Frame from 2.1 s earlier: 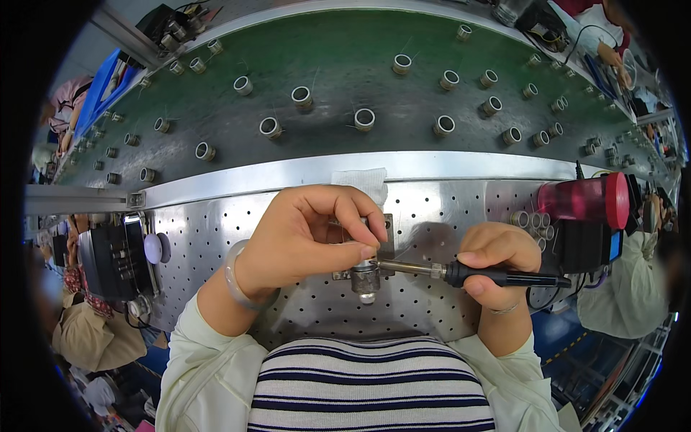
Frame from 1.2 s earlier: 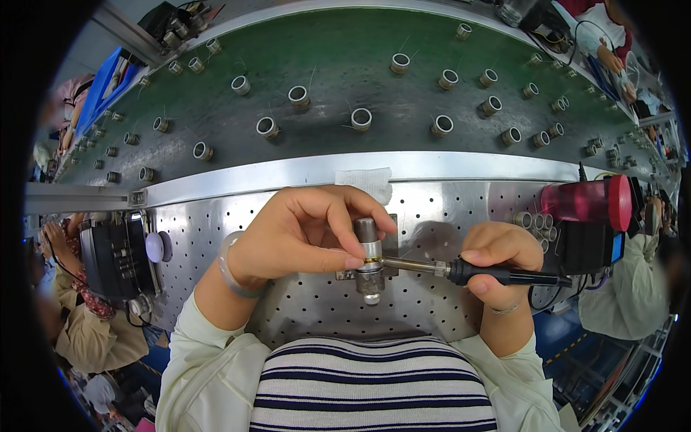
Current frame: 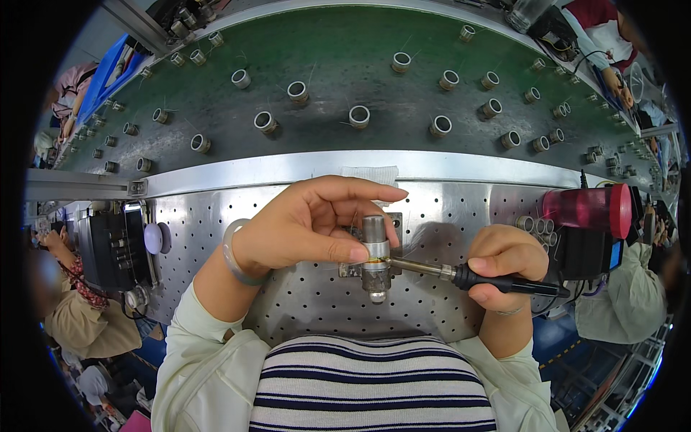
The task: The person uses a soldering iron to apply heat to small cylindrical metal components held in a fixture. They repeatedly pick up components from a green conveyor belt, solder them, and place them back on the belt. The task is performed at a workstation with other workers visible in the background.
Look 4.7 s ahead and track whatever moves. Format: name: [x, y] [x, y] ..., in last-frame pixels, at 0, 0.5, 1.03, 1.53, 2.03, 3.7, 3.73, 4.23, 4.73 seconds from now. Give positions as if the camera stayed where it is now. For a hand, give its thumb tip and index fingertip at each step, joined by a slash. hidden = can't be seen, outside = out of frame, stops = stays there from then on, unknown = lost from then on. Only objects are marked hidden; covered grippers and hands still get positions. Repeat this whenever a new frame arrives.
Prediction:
black-handled soldering iron: [479, 279] [492, 274] [491, 272] [497, 271] [498, 269] [509, 254] stops
small metal cylinder with wire leads: [376, 254] [381, 252] [385, 252] [392, 251] hidden [156, 111] stops
small metal cylinder with wire leads: [265, 122] [265, 122] [265, 122] [265, 122] [265, 122] [265, 122] [265, 122] [312, 159] [413, 251]
left hand: [368, 260]/[398, 192] [375, 264]/[403, 190] [376, 259]/[400, 190] [384, 261]/[406, 189] unknown
right hand: [462, 292]/[474, 266] [479, 283]/[490, 259] [477, 283]/[486, 257] [481, 282]/[492, 255] [481, 281]/[492, 254] [503, 263]/[507, 238] [504, 263]/[508, 239] stops

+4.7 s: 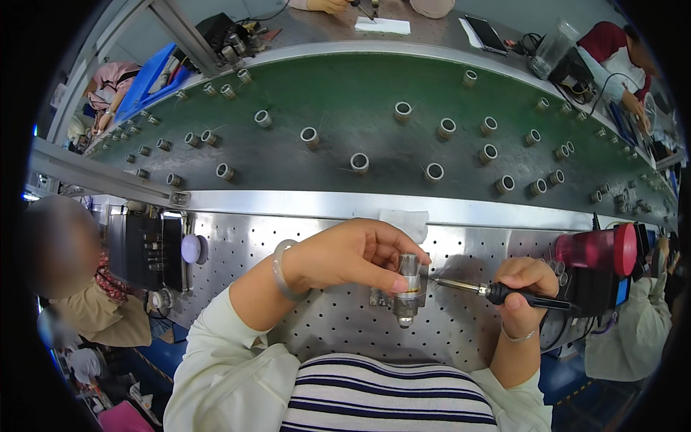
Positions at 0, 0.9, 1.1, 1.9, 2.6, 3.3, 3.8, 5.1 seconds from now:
black-handled soldering iron: [504, 294] [492, 307] [494, 305] [493, 309] [498, 302] stops
small metal cylinder with wire leads: [407, 284] [408, 284] [408, 283] [408, 282] [411, 281] [414, 281] [416, 281] [420, 279]
left hand: [403, 286]/[424, 259] [398, 297]/[398, 283] [399, 299]/[397, 283] [405, 285]/[429, 236] [403, 286]/[427, 229] [408, 287]/[429, 228] stops
right hand: [503, 301]/[507, 281] [477, 315]/[489, 294] [479, 314]/[490, 292] [476, 318]/[487, 297] [485, 312]/[496, 287] stops

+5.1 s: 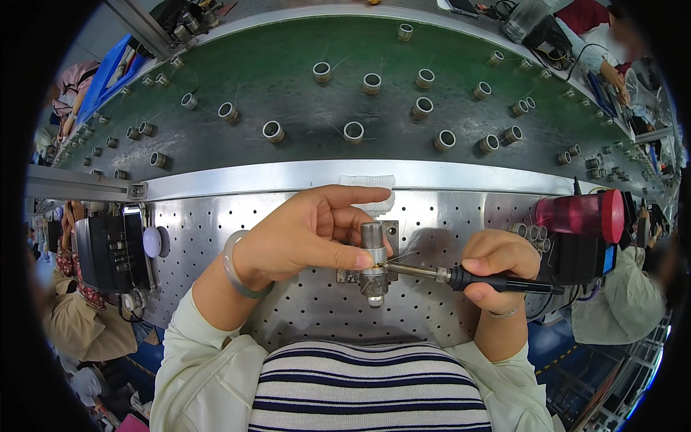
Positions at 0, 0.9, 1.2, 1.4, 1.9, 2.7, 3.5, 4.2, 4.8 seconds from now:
black-handled soldering iron: [474, 281] [503, 254] [493, 251] [492, 249] [489, 256] [478, 276] stops
small metal cylinder with wire leads: [374, 258] [230, 105] [152, 119] stops
small metal cylinder with wire leads: [228, 112] [228, 112] [228, 112] [228, 112] [357, 213] [369, 259] [376, 256] stops
left hand: [368, 265]/[388, 199] [235, 116]/[230, 85] [159, 114]/[153, 102] [210, 110]/[204, 90] [352, 223]/[366, 194] [374, 262]/[396, 212] [371, 272]/[369, 259] [368, 268]/[369, 256] [376, 257]/[401, 215]
right hand: [457, 290]/[470, 267] [505, 259]/[505, 239] [494, 255]/[493, 235] [491, 254]/[494, 235] [482, 260]/[486, 239] [465, 281]/[477, 259] [464, 289]/[476, 264] stops

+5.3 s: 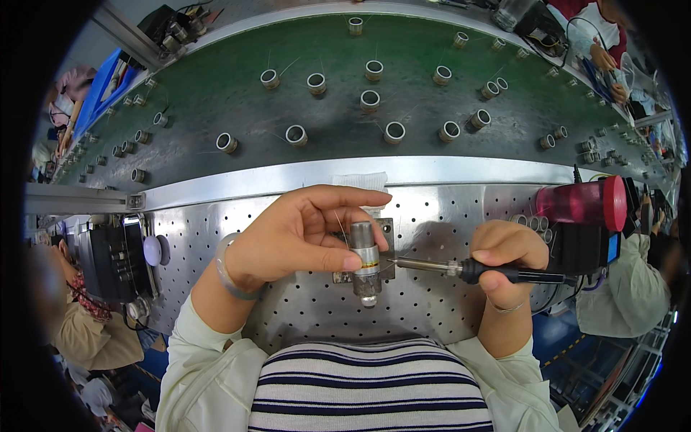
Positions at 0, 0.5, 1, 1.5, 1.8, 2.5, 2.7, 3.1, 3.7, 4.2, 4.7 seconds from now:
black-handled soldering iron: [485, 272] [472, 272] [478, 271] [476, 276] [483, 273] [505, 254] [508, 250] [496, 242] [493, 244] [506, 246] [494, 265]
small metal cylinder with wire leads: [366, 258] [369, 256] [371, 255] [372, 256] [373, 256] [363, 196] [188, 98] [179, 106] [164, 121] stops
small metal cylinder with wire leads: [270, 79] [270, 79] [270, 79] [270, 79] [270, 79] [270, 79] [270, 79] [270, 79] [311, 151] [382, 254] [387, 253]
left hand: [360, 268]/[386, 199] [361, 265]/[382, 194] [363, 263]/[385, 195] [366, 265]/[387, 194] [370, 265]/[387, 195] [352, 204]/[366, 145] [206, 106]/[197, 85] [203, 106]/[190, 87] [298, 158]/[310, 132] [362, 257]/[403, 207] [376, 254]/[398, 212]
right hand: [470, 280]/[479, 257] [458, 284]/[467, 256] [461, 282]/[472, 256] [458, 288]/[470, 262] [464, 287]/[475, 261] [507, 260]/[510, 240] [509, 252]/[510, 232] [496, 244]/[498, 226] [475, 245]/[481, 231] [497, 248]/[502, 233] [485, 271]/[491, 254]

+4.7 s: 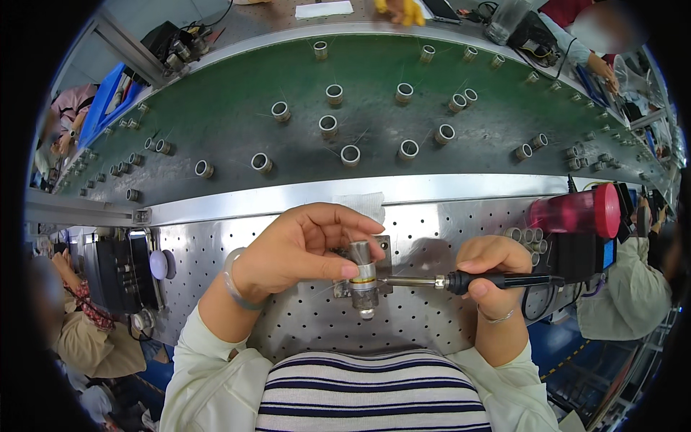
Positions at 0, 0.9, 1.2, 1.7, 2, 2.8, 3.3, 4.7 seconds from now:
left hand: [356, 275]/[377, 235] [356, 291]/[354, 278] stops
right hand: [463, 288]/[469, 271] [450, 300]/[461, 274] [450, 300]/[460, 276] [449, 303]/[459, 279] [448, 303]/[460, 277] [450, 303]/[460, 277] [458, 295]/[467, 273] [457, 301]/[464, 274]

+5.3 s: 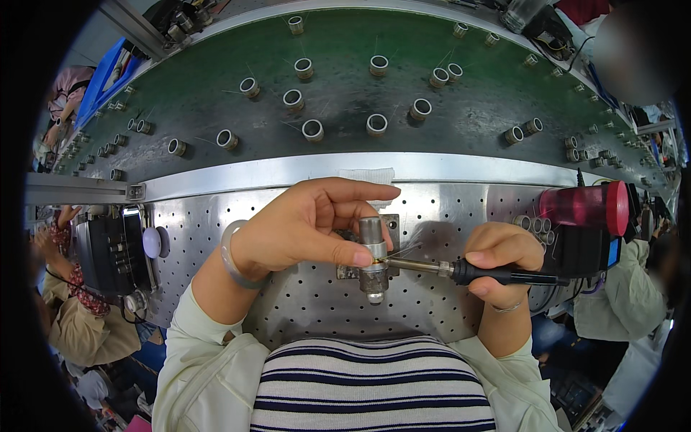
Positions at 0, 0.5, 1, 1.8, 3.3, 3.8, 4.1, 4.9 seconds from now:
black-handled soldering iron: [479, 273] [479, 273] [493, 269] [480, 248] [476, 265] stops
small metal cylinder with wire leads: [374, 254] [375, 254] [370, 259] hidden [160, 111] stops
small metal cylinder with wire leads: [249, 87] [249, 87] [249, 87] [249, 87] [371, 247] stops
left hand: [369, 265]/[395, 195] [374, 264]/[396, 195] [371, 264]/[400, 196] [226, 94]/[214, 73] [366, 258]/[371, 237] [364, 264]/[359, 250] [364, 264]/[359, 249] [368, 258]/[397, 193]
right hand: [463, 286]/[473, 259] [461, 285]/[473, 260] [484, 279]/[490, 254] [469, 258]/[473, 237] [460, 272]/[468, 252] [456, 276]/[467, 254] stops

